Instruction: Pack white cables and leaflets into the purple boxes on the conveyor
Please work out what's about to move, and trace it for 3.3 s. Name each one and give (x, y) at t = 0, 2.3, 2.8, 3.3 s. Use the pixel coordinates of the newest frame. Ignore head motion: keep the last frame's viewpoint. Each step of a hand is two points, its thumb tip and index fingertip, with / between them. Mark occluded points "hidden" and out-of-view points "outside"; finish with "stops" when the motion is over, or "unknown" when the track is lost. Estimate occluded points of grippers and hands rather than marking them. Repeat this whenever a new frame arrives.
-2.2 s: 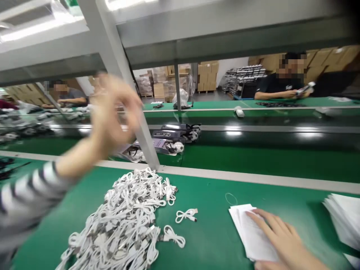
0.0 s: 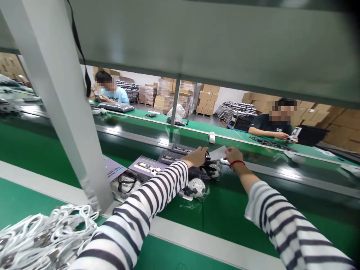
coiled white cable: hidden outside (262, 197) (272, 185)
white paper leaflet: hidden outside (279, 179) (266, 168)
left hand: (202, 158)/(209, 151) outside (268, 209)/(258, 198) (274, 213)/(272, 191)
right hand: (226, 151)/(224, 151) outside (292, 176)/(289, 180) (265, 175)/(264, 169)

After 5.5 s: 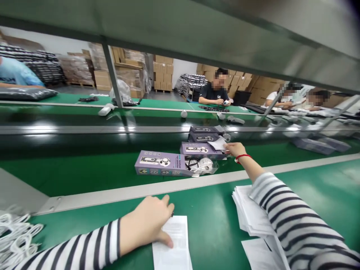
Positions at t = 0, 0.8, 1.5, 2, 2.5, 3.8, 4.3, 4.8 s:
white paper leaflet: (175, 236) (191, 214) (219, 158) hidden hidden hidden hidden hidden
coiled white cable: hidden (174, 196) (173, 211) (164, 221) (164, 221) (134, 242) (135, 246) (140, 246)
purple product box: (162, 164) (162, 164) (162, 164) (200, 163) (256, 190) stops
left hand: (170, 252)/(167, 219) (183, 199)/(177, 203) (179, 214)/(179, 208) (184, 178)/(181, 155) (163, 221)/(169, 208) outside/(92, 261) outside/(79, 257) outside
right hand: (225, 143)/(226, 144) (218, 150)/(218, 146) (226, 155)/(225, 151) (235, 152)/(233, 160) (214, 190)/(208, 179) (134, 247)/(138, 225) (134, 241)/(140, 239) (137, 240)/(143, 239)

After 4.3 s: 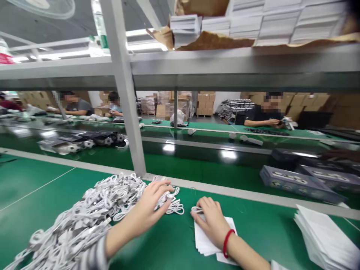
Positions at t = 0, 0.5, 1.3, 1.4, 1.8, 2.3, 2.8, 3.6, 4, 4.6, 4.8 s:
coiled white cable: (197, 211) (200, 213) (212, 195) (209, 193) (191, 180) (197, 174) (196, 169) (185, 183) hidden hidden hidden
coiled white cable: (164, 198) (131, 260) (199, 196) (198, 196) hidden hidden hidden (184, 207) stops
white paper leaflet: (207, 236) (207, 236) (212, 229) (210, 228) (194, 199) (202, 216) stops
thin rubber band: hidden hidden hidden hidden hidden (190, 192) (191, 192) (180, 194) (188, 188) (193, 189) (193, 189)
left hand: (166, 206)/(172, 195) outside/(144, 260) (199, 217)/(209, 214) (199, 216)/(206, 212) (199, 206)/(193, 202) (195, 204)/(194, 192) (194, 200)/(196, 196) (191, 190)/(191, 195) (192, 193)/(193, 195) (186, 191)/(192, 190) (191, 190)/(191, 191)
right hand: (193, 212)/(197, 213) (195, 212)/(199, 215) (208, 193)/(211, 199) (204, 191)/(207, 196) (187, 179)/(189, 183) (195, 172)/(199, 182) (191, 172)/(196, 177) (185, 189)/(182, 187) (190, 183)/(189, 190) (219, 187)/(221, 188) (207, 187)/(204, 186)

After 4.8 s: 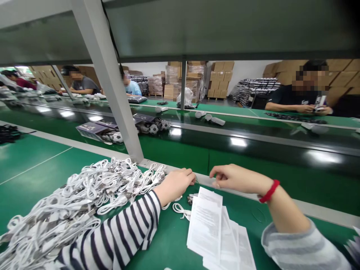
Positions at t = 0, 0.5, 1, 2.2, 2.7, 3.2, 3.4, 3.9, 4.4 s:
coiled white cable: (182, 211) (182, 211) (182, 211) (186, 209) (182, 162) (193, 114) (201, 116) (201, 118) (205, 121)
white paper leaflet: (205, 221) (205, 221) (205, 221) (213, 224) (226, 220) (231, 190) (234, 171) (228, 128) (225, 126)
thin rubber band: (196, 181) (200, 173) (193, 175) stops
left hand: (193, 182)/(193, 183) (197, 177)/(201, 173) (175, 226)/(186, 201) (190, 221)/(193, 202) (190, 174)/(186, 173) (195, 122)/(193, 118) (197, 122)/(198, 119) (195, 127)/(199, 123) (204, 124)/(202, 124)
right hand: (214, 184)/(210, 181) (207, 182)/(207, 188) unknown

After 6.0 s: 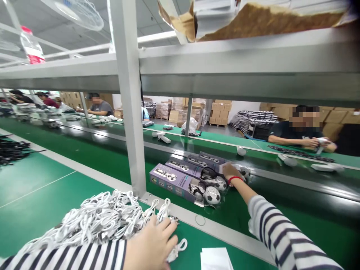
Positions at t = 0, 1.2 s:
coiled white cable: (168, 220) (231, 182)
left hand: outside/(177, 245) (234, 185)/(231, 177)

